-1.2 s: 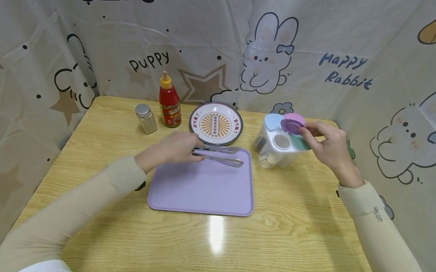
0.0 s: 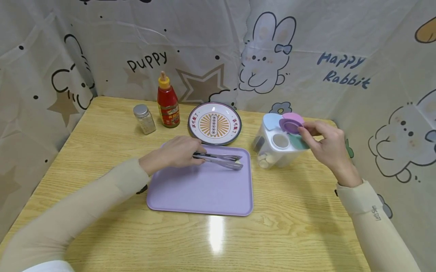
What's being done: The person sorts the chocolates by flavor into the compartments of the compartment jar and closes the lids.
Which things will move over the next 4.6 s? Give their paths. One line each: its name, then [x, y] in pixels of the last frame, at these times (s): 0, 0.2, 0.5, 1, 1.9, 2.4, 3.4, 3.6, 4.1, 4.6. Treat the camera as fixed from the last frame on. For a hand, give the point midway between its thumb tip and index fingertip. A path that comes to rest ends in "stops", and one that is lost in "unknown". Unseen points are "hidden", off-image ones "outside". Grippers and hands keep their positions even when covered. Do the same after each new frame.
metal tongs: [206, 157] [206, 157] [212, 148] [236, 128] [245, 131] [204, 136] [122, 154] [121, 154] [121, 156] [120, 160]
left hand: [205, 160] [205, 158] [209, 149] [230, 129] [238, 134] [201, 139] [125, 156] [124, 157] [129, 154] [209, 137]

